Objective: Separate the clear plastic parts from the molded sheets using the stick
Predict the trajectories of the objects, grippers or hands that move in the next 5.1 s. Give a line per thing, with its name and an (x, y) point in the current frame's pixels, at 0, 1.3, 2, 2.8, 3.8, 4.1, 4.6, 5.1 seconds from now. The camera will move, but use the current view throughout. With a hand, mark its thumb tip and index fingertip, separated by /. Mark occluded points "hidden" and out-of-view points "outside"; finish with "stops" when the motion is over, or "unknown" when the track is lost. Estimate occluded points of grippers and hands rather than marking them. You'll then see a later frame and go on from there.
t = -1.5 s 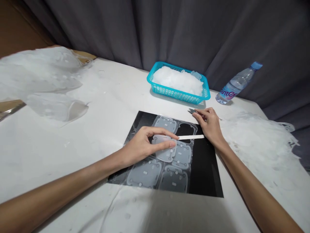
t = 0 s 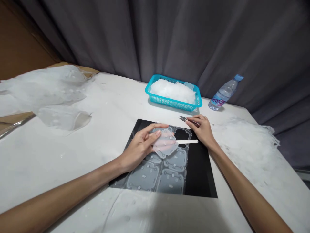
white flat stick: (187, 142) (187, 142) (187, 142) (187, 142) (181, 142) (198, 139) (187, 156) (183, 159)
clear plastic part: (176, 159) (176, 159) (176, 159) (176, 159) (176, 159) (171, 160) (174, 167) (175, 168)
clear plastic part: hidden (150, 156) (150, 156) (150, 156) (150, 156) (146, 155) (148, 162) (148, 161)
left hand: (162, 131)/(168, 127) (155, 126)/(168, 127) (170, 143)/(172, 131) (164, 135)/(168, 128) (155, 151)/(157, 136) (157, 158)/(160, 132) (163, 166)/(161, 139) (161, 164)/(159, 143)
right hand: (187, 120)/(186, 119) (178, 134)/(177, 139) (177, 133)/(178, 139) (177, 133)/(176, 135) (187, 150)/(191, 148) (195, 142)/(197, 145) (167, 148)/(168, 149) (163, 151)/(161, 152)

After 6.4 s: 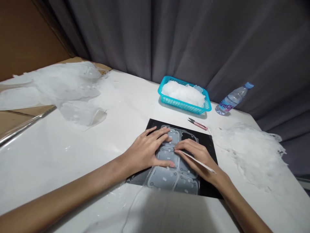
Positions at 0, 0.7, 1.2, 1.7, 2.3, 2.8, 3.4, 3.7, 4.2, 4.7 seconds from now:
white flat stick: (196, 161) (191, 168) (191, 164) (217, 123) (217, 144) (177, 144) (185, 128) (188, 132) (193, 138) (189, 131)
clear plastic part: (171, 135) (171, 135) (174, 133) (192, 119) (165, 140) (166, 150) (162, 140) (165, 142) (166, 142) (168, 152)
left hand: (176, 168)/(170, 139) (176, 167)/(171, 139) (173, 144)/(163, 140) (172, 143)/(163, 152) (171, 137)/(171, 139) (170, 143)/(169, 151) (164, 130)/(162, 138) (174, 142)/(166, 138) (175, 142)/(170, 138) (179, 154)/(175, 148)
right hand: (178, 152)/(173, 153) (174, 152)/(170, 151) (177, 147)/(172, 138) (202, 113)/(196, 116) (188, 132)/(174, 138) (168, 131)/(170, 136) (173, 122)/(174, 135) (173, 134)/(171, 137) (176, 140)/(172, 138) (183, 127)/(179, 123)

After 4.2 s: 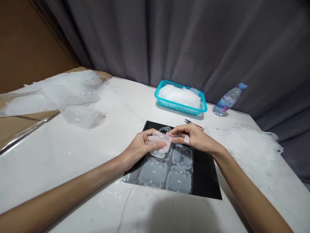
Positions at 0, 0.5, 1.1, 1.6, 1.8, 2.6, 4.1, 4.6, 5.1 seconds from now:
white flat stick: (186, 138) (184, 132) (188, 145) (190, 138) (190, 138) hidden (208, 168) (209, 173) (204, 179)
clear plastic part: (160, 143) (161, 152) (162, 150) (165, 147) (166, 147) (182, 103) hidden hidden hidden
clear plastic part: (182, 156) (182, 156) (182, 156) (182, 156) (182, 156) (180, 156) (180, 146) stops
clear plastic part: hidden hidden hidden hidden hidden (157, 149) (161, 140) stops
left hand: (169, 143)/(165, 139) (172, 154)/(169, 148) (171, 148)/(168, 147) (161, 130)/(174, 141) (158, 127)/(174, 138) (169, 172)/(177, 145) (183, 167)/(183, 143) stops
right hand: (169, 141)/(167, 139) (178, 128)/(174, 125) (172, 146)/(174, 147) (175, 139)/(175, 141) (175, 139)/(173, 138) (188, 97)/(190, 99) (187, 160)/(185, 161) (189, 160)/(186, 163) (185, 162)/(183, 162)

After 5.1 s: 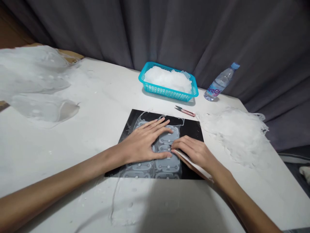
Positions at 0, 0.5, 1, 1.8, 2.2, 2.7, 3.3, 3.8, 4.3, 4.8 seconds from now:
white flat stick: (193, 166) (195, 143) (203, 152) (170, 127) (182, 117) (182, 127) (189, 125) (184, 128) (184, 129) (186, 126)
clear plastic part: (169, 135) (170, 129) (163, 129) (165, 136) (157, 136) (159, 138) (157, 135) (160, 133) (159, 133) (162, 134)
left hand: (172, 156)/(172, 131) (170, 156)/(166, 117) (157, 116)/(159, 132) (166, 144)/(164, 147) (157, 128)/(153, 133) (165, 136)/(160, 139) (165, 131)/(163, 136) (163, 128)/(166, 132) (158, 120)/(167, 129) (135, 102)/(169, 127)
right hand: (174, 151)/(172, 151) (183, 127)/(176, 127) (178, 141)/(170, 136) (169, 122)/(166, 127) (174, 111)/(173, 117) (166, 128)/(167, 132) (174, 120)/(171, 122) (172, 130)/(173, 132) (174, 132)/(167, 125) (167, 124)/(168, 126)

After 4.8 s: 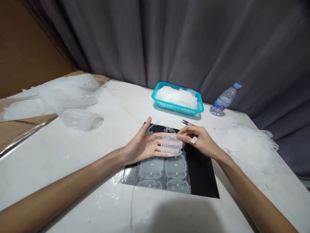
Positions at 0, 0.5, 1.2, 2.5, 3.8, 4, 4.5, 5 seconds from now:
white flat stick: (194, 139) (192, 138) hidden (177, 161) (174, 173) (173, 172) (181, 170) (191, 147)
clear molded plastic sheet: (164, 168) (164, 168) (160, 164) (165, 169) (165, 170) (165, 170) (163, 168) (158, 162)
clear plastic part: (171, 145) (171, 139) (186, 95) hidden hidden hidden hidden hidden
clear plastic part: hidden hidden (150, 143) (154, 144) (154, 147) (154, 145) (153, 142) (160, 132)
left hand: (151, 117)/(178, 139) (151, 116)/(176, 134) (150, 153)/(153, 145) (156, 165)/(159, 145) (156, 164)/(161, 145) (157, 162)/(159, 134) (156, 149)/(151, 158) (148, 139)/(141, 140)
right hand: (177, 136)/(178, 138) (178, 131)/(179, 134) (194, 89)/(193, 94) (160, 160)/(159, 160) (159, 159)/(156, 159) (159, 160)/(153, 150) (164, 145)/(160, 142) (170, 133)/(167, 135)

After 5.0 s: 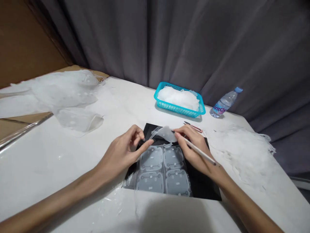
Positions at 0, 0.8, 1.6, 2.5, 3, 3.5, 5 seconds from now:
white flat stick: (198, 150) (168, 158) (174, 140) (173, 153) (181, 150) stops
clear molded plastic sheet: (164, 165) (163, 172) stops
clear plastic part: (165, 134) (156, 160) (155, 155) (153, 144) (154, 151) (155, 151) (154, 155)
left hand: (154, 141)/(145, 142) (161, 151)/(161, 160) (158, 150)/(152, 162) (161, 144)/(161, 147) (163, 153)/(160, 150) (165, 154)/(162, 152) (164, 156)/(162, 156)
right hand: (176, 136)/(172, 137) (154, 149)/(156, 150) (159, 137)/(161, 142) (167, 144)/(167, 146) (169, 152)/(165, 151) (167, 151)/(166, 155) (165, 151)/(163, 147)

